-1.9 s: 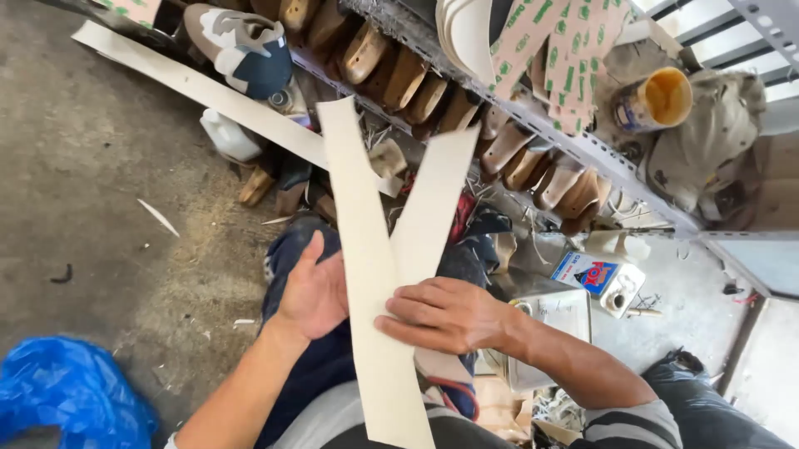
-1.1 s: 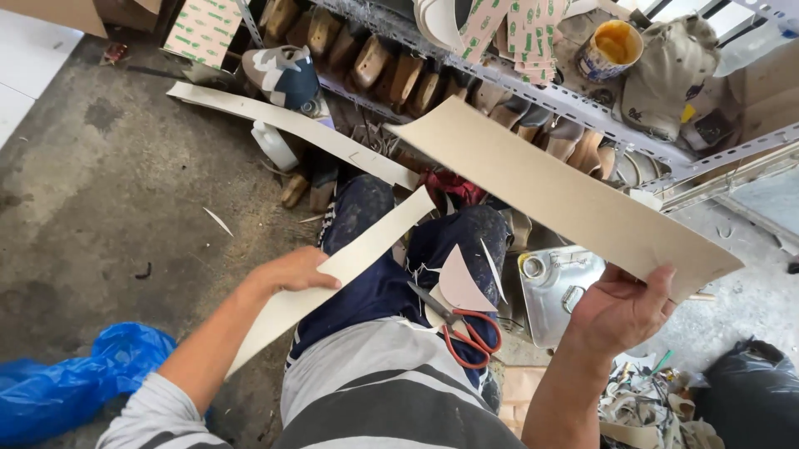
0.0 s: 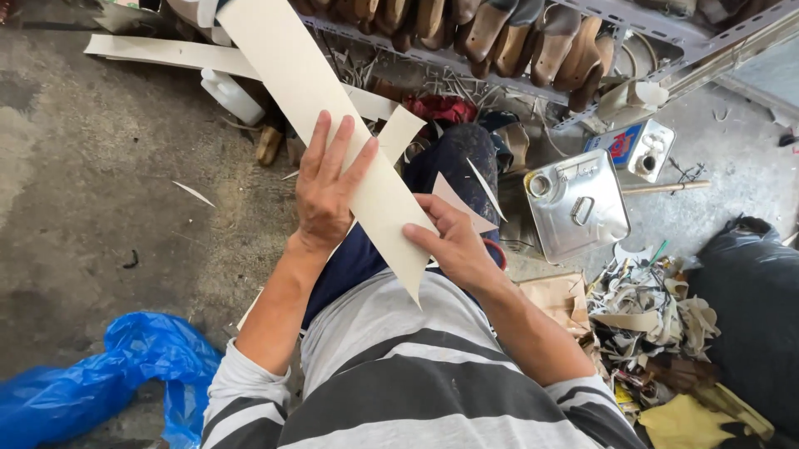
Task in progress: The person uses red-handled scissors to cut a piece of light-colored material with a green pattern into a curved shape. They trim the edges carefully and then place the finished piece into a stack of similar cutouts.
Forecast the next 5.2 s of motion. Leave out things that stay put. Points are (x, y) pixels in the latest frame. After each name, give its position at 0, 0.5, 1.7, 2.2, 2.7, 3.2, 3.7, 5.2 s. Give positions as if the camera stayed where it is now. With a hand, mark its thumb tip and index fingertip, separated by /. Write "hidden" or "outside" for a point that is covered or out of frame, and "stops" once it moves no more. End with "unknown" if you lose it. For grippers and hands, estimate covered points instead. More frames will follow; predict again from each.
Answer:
wide cream strip with pointed end: (335, 125) (260, 145) (302, 154) (300, 165) (295, 146) (311, 146) (313, 151) (254, 127)
pink curved template with green print: (459, 206) (459, 206) (447, 203) (385, 227) (392, 224) (400, 227) (407, 232) (375, 158)
red-handled scissors: (494, 253) (494, 253) (494, 253) (494, 253) (494, 253) (494, 253) (494, 253) (457, 258)
left hand: (363, 159)/(383, 140) (352, 227)/(348, 214) (384, 230)/(381, 214) (387, 237)/(386, 218) (391, 230)/(390, 218) (406, 229)/(402, 223) (396, 248)/(394, 245) (395, 158)/(387, 141)
right hand: (407, 227)/(401, 197) (469, 202)/(465, 187) (466, 202)/(463, 192) (401, 218)/(403, 206) (430, 220)/(420, 212) (429, 236)/(431, 226) (434, 236)/(437, 228) (438, 286)/(439, 270)

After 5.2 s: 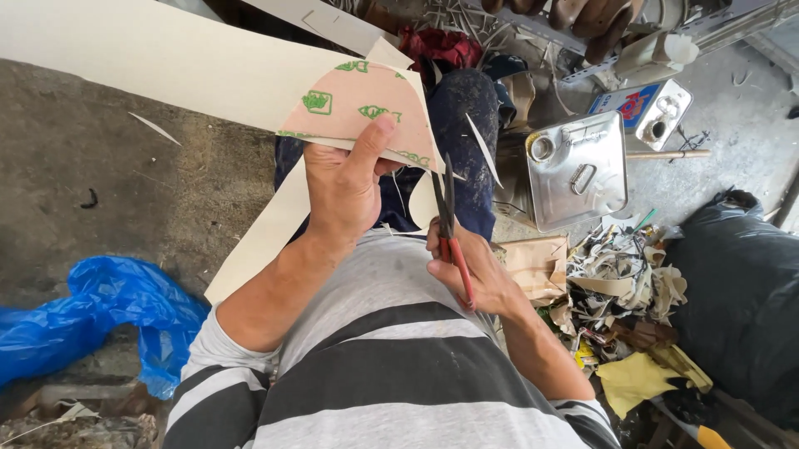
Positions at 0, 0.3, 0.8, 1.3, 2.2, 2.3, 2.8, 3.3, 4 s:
wide cream strip with pointed end: (200, 65) (213, 72) (213, 73) (224, 74) (310, 71) (312, 72) (338, 70) (363, 71) (413, 82)
pink curved template with green print: (362, 115) (368, 119) (366, 121) (380, 142) (403, 171) (405, 173) (410, 180) (409, 185) (422, 206)
red-handled scissors: (451, 237) (449, 223) (449, 223) (451, 225) (464, 224) (464, 224) (467, 226) (469, 225) (472, 238)
left hand: (387, 118)/(378, 95) (394, 128)/(385, 106) (391, 130)/(385, 108) (399, 151)/(397, 132) (429, 186)/(431, 162) (430, 190)/(433, 164) (429, 198)/(435, 176) (428, 207)/(437, 184) (431, 232)/(442, 211)
right hand: (427, 265)/(429, 246) (425, 254)/(425, 238) (424, 247)/(431, 249) (421, 246)/(427, 252) (437, 252)/(443, 255) (437, 249)/(444, 257) (441, 256)/(438, 249) (441, 254)/(448, 259) (446, 265)/(452, 261)

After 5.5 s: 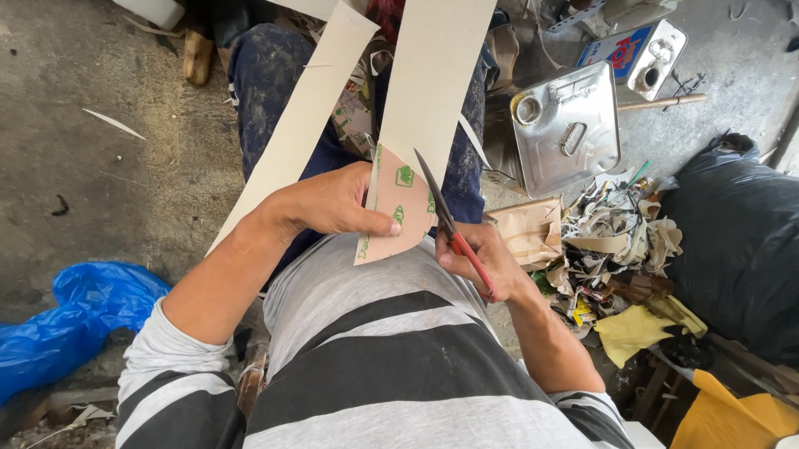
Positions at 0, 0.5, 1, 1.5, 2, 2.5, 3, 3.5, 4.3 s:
wide cream strip with pointed end: (434, 65) (459, 79) (473, 85) (460, 106) (452, 92) stops
pink curved template with green print: (398, 206) (397, 214) (393, 219) (392, 223) (396, 186) (435, 172) (364, 103) (364, 103) (368, 113)
red-handled scissors: (452, 231) (448, 233) (438, 230) (436, 230) (474, 241) (536, 165) (438, 217) (443, 223) (443, 222)
left hand: (402, 234)/(411, 222) (399, 239)/(407, 230) (394, 243)/(403, 232) (395, 249)/(402, 236) (415, 215)/(419, 202) (421, 190)/(411, 175) (394, 143)/(375, 116) (395, 144)/(373, 119) (395, 149)/(376, 128)
right hand: (435, 260)/(437, 259) (431, 260)/(434, 261) (420, 255)/(429, 259) (426, 256)/(437, 264) (462, 277)/(447, 262) (479, 176)/(481, 182) (419, 251)/(410, 233) (425, 261)/(421, 246) (421, 251)/(426, 246)

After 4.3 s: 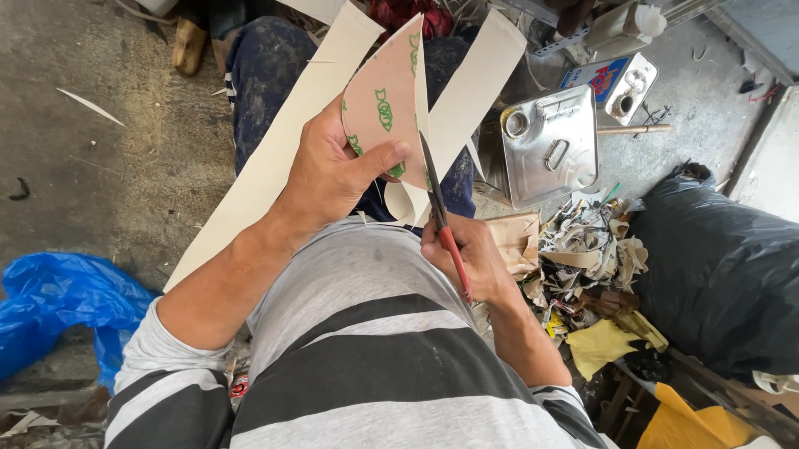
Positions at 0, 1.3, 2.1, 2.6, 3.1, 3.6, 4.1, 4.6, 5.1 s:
wide cream strip with pointed end: (472, 90) (472, 90) (472, 90) (472, 90) (472, 90) (483, 100) (483, 93) (408, 72) (390, 52)
pink curved template with green print: (385, 106) (414, 146) (428, 170) (413, 164) (466, 205) (461, 202) (496, 211) (469, 165) (410, 154)
red-handled scissors: (442, 222) (455, 225) (454, 247) (483, 177) (504, 220) (468, 221) (515, 230) (530, 184) (460, 155)
cream curved cutout: hidden hidden hidden (399, 227) (278, 171) stops
left hand: (407, 143)/(391, 122) (433, 181)/(421, 160) (448, 198)/(436, 181) (428, 194)/(402, 184) (299, 176)/(260, 162) (449, 189)/(437, 139) (435, 190)/(431, 133) (406, 141)/(408, 134) (396, 163)/(414, 148)
right hand: (420, 248)/(423, 245) (421, 232)/(427, 240) (415, 224)/(429, 235) (436, 203)/(428, 199) (468, 232)/(469, 233) (436, 220)/(470, 228) (498, 231)/(509, 239) (480, 191)/(487, 192) (432, 169)/(449, 162)

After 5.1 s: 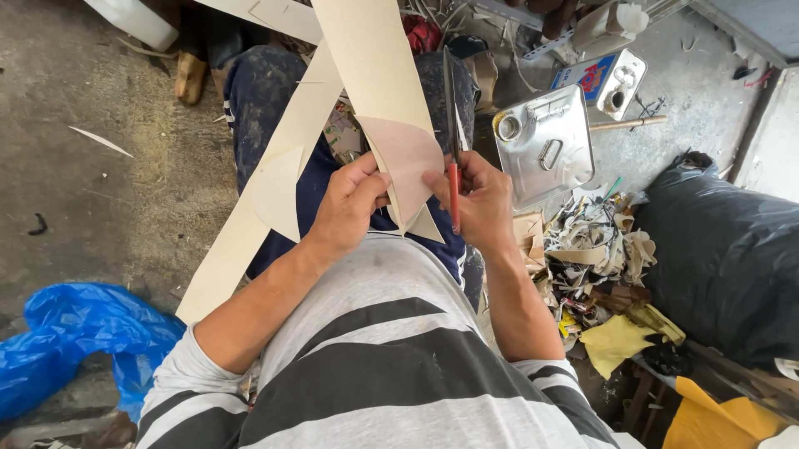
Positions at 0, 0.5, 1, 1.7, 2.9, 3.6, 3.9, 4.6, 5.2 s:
wide cream strip with pointed end: (375, 75) (347, 67) (340, 77) (336, 81) (322, 84) (127, 75) (165, 84) (168, 86) (206, 86)
pink curved template with green print: (404, 165) (396, 164) (392, 170) (387, 174) (391, 178) (287, 87) (328, 104) (329, 108) (356, 127)
red-handled scissors: (453, 162) (502, 146) (455, 163) (448, 168) (451, 170) (427, 201) (415, 204) (425, 213) (434, 208)
left hand: (392, 174)/(408, 159) (394, 167)/(396, 158) (329, 132)/(364, 89) (380, 138)/(401, 107) (385, 145)/(393, 99) (321, 100)/(314, 85) (361, 116)/(353, 101) (362, 121)/(354, 106) (380, 144)/(374, 124)
right hand: (427, 178)/(443, 170) (461, 159)/(465, 159) (416, 186)/(425, 185) (400, 194)/(414, 186) (408, 196)/(424, 202) (405, 228)/(396, 214) (391, 228)/(389, 216) (401, 231)/(408, 236) (400, 227)/(410, 232)

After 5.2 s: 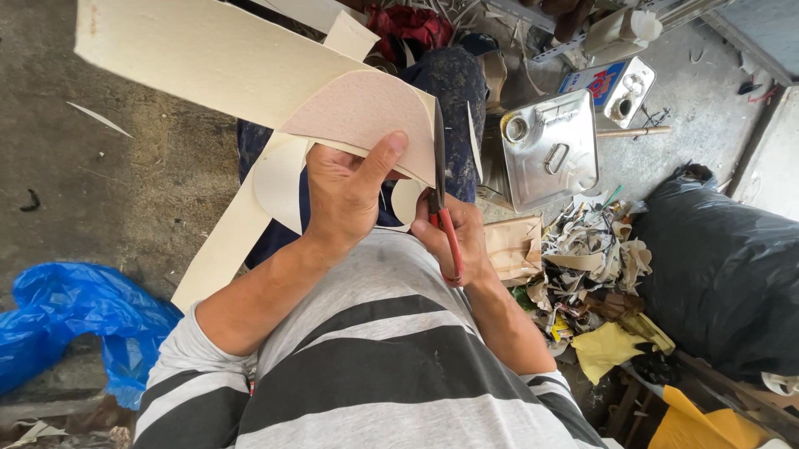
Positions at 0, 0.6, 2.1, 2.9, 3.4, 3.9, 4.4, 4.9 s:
wide cream strip with pointed end: (231, 62) (259, 62) (390, 64) (421, 69) (457, 78) (472, 87) (474, 112) (457, 136)
pink curved template with green print: (368, 118) (382, 133) (395, 167) (399, 173) (404, 182) (404, 189) (404, 206) (401, 212)
red-handled scissors: (442, 206) (450, 201) (445, 205) (447, 214) (452, 224) (453, 226) (449, 229) (440, 225)
left hand: (392, 137)/(386, 117) (410, 156)/(405, 132) (404, 192)/(402, 185) (396, 202)/(398, 192) (391, 210)/(403, 200) (391, 216)/(399, 207) (393, 228)/(397, 221) (395, 228)/(402, 219)
right hand: (407, 223)/(416, 228) (418, 222)/(426, 234) (421, 231)/(414, 225) (421, 240)/(425, 244) (434, 245)/(437, 250) (436, 248)/(445, 261) (433, 249)/(442, 258) (424, 243)/(433, 255)

